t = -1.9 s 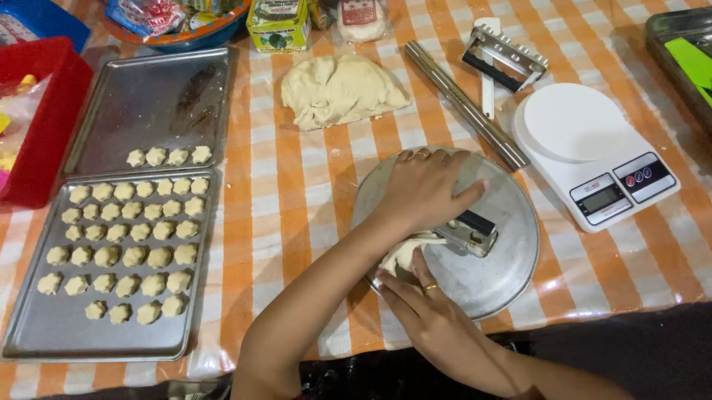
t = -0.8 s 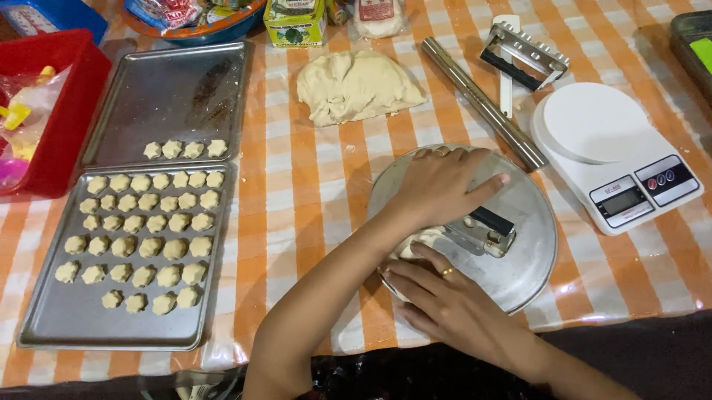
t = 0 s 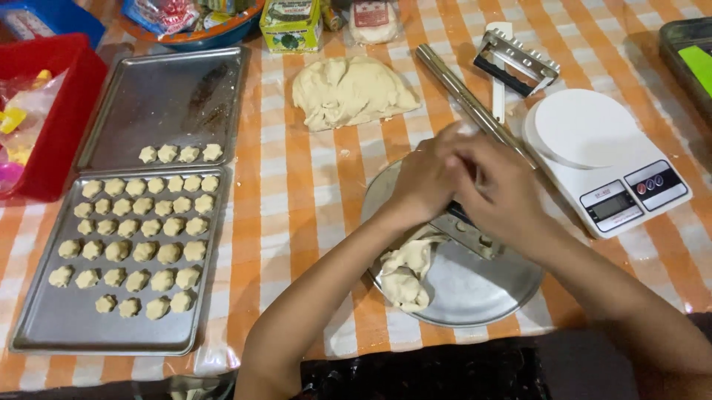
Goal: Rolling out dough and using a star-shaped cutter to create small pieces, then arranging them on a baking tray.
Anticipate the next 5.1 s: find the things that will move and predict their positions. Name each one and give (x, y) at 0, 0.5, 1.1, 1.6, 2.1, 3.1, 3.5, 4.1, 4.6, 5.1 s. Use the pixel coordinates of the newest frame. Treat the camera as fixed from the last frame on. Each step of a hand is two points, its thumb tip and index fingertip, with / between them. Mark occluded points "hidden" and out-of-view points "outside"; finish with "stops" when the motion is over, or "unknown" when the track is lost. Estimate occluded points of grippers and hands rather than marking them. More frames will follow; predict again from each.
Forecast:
small ragged lump of dough: (407, 271) (407, 271) (417, 279) (405, 274) (396, 261) (423, 285) (436, 268) (390, 138) (444, 135) (614, 80)
left hand: (467, 149)/(472, 134) (404, 170)/(382, 168) (427, 240)/(391, 220) (446, 241)/(394, 207) (378, 232)/(391, 201) (416, 271)/(447, 249) (393, 288)/(447, 270) (375, 171)/(414, 131) (412, 160)/(413, 99) (464, 207)/(474, 190)
right hand: (441, 161)/(442, 159) (405, 189)/(400, 175) (412, 183)/(412, 193) (412, 185)/(413, 193) (413, 185)/(415, 195) (412, 188)/(414, 198) (414, 187)/(416, 197) (416, 186)/(416, 182) (435, 174)/(461, 95) (594, 90)/(646, 37)

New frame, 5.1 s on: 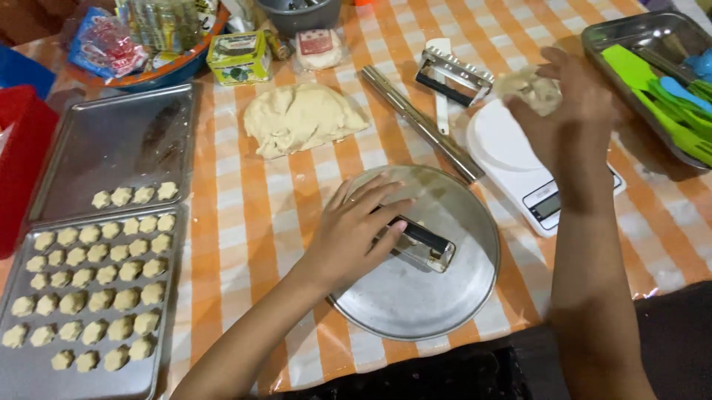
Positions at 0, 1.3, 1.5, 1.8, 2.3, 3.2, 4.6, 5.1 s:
metal star cutter with black handle: (416, 238) (394, 227) stops
small ragged lump of dough: (527, 91) (529, 124) stops
left hand: (403, 224)/(413, 206) (355, 295)/(345, 217) (359, 296)/(348, 216) (361, 293)/(351, 212) (363, 297)/(350, 212) (362, 293)/(349, 219) (361, 294)/(349, 211) (359, 294)/(350, 210)
right hand: (513, 100)/(547, 51) (396, 228)/(392, 213) (393, 227)/(391, 214) (394, 225)/(391, 216) (395, 225)/(391, 214) (389, 226)/(403, 226) (392, 220)/(396, 212) (392, 219)/(395, 212)

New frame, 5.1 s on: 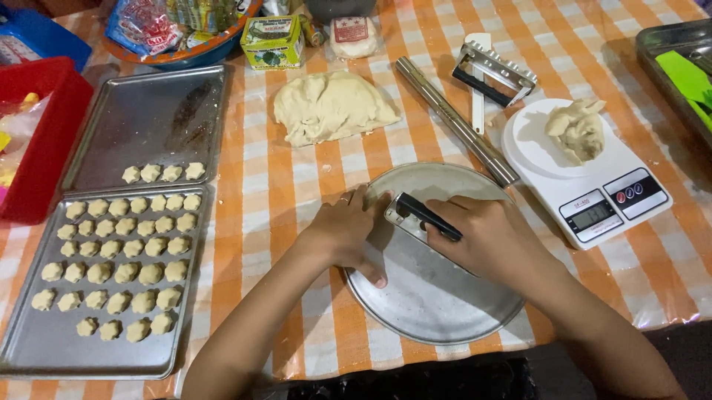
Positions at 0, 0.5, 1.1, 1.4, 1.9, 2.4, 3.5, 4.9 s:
metal star cutter with black handle: (429, 224) (429, 224) (455, 202) (472, 176) (471, 159) (480, 161) (474, 156) (474, 156)
left hand: (383, 292)/(378, 205) (386, 294)/(378, 206) (382, 291)/(388, 187) (380, 289)/(389, 189) (379, 290)/(387, 199) stops
right hand: (424, 219)/(427, 211) (426, 219)/(432, 213) (466, 198)/(465, 159) (487, 157)/(485, 140) (481, 152)/(477, 139) (501, 166)/(487, 145) (448, 228)/(443, 227) (445, 223)/(440, 218)

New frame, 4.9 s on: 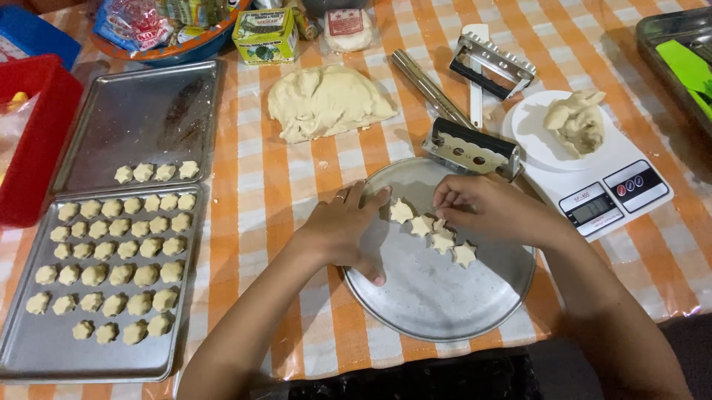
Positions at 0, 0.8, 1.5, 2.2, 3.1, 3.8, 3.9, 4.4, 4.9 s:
star-shaped dough piece: (400, 211) (400, 211) (400, 211) (400, 211) (402, 213) (397, 218) (395, 219) (388, 226) (392, 232)
thin sliver of dough: (439, 224) (444, 218) (472, 206) hidden hidden hidden hidden hidden hidden
left hand: (375, 288)/(384, 195) (376, 288)/(386, 198) (376, 288)/(385, 197) (380, 287)/(388, 186) (398, 233)/(418, 192) (400, 230)/(407, 207) (399, 233)/(405, 211) (390, 239)/(397, 212) (387, 243)/(395, 218)
right hand: (444, 219)/(438, 214) (451, 207)/(441, 197) (451, 223)/(448, 226) (614, 107)/(594, 103) (483, 152)/(473, 154) (464, 163)/(457, 162) (464, 164)/(457, 163) (441, 204)/(432, 194) (440, 205)/(433, 195)

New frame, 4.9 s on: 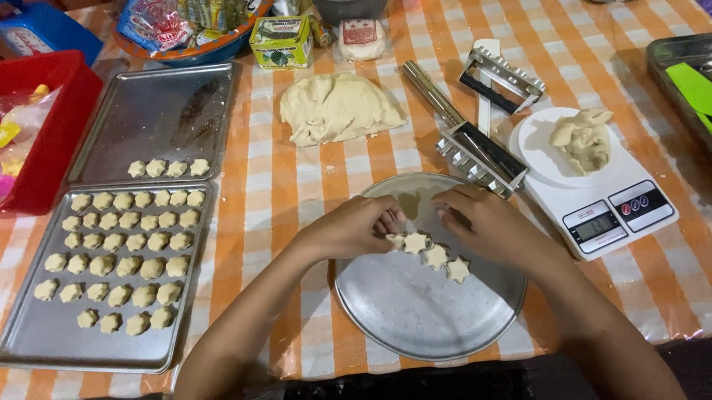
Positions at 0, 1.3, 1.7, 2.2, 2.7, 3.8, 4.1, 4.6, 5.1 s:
star-shaped dough piece: (395, 239) (397, 215) (410, 207) (420, 197) (421, 199) (433, 195) (435, 196) (436, 197) (432, 202)
left hand: (390, 249)/(399, 225) (399, 222)/(406, 198) (413, 216)/(413, 197) (409, 197)/(412, 183) (411, 200)/(411, 187) (419, 204)/(418, 181) (420, 203)/(422, 188) stops
right hand: (444, 215)/(437, 205) (412, 235)/(402, 231) (420, 219)/(417, 214) (433, 205)/(430, 198) (432, 208)/(427, 197) (433, 203)/(440, 186) (435, 204)/(441, 190) (437, 204)/(444, 188) (436, 208)/(436, 191)

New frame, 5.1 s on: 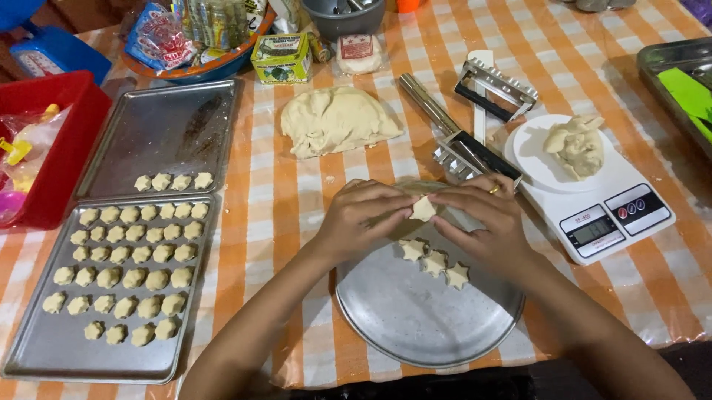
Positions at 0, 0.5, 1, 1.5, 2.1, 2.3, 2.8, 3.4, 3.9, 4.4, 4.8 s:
star-shaped dough piece: (423, 209) (419, 213) (416, 213) (413, 213) (387, 194) (244, 182) (104, 171) (113, 177) (125, 185) stops
left hand: (413, 210)/(419, 200) (410, 212)/(412, 208) (423, 220)/(423, 192) (419, 216)/(419, 189) (396, 202)/(397, 164) (274, 132)/(270, 106) (106, 170)/(100, 172) (92, 166)/(81, 175) (396, 251)/(393, 225) (416, 268)/(403, 258) (414, 272)/(413, 252)
right hand: (431, 215)/(430, 198) (426, 217)/(426, 205) (423, 219)/(424, 198) (420, 228)/(418, 207) (438, 216)/(429, 189) (425, 229)/(425, 208) (411, 235)/(410, 222) (414, 226)/(413, 215) (431, 212)/(432, 200) (439, 215)/(436, 201) (437, 216)/(435, 202)

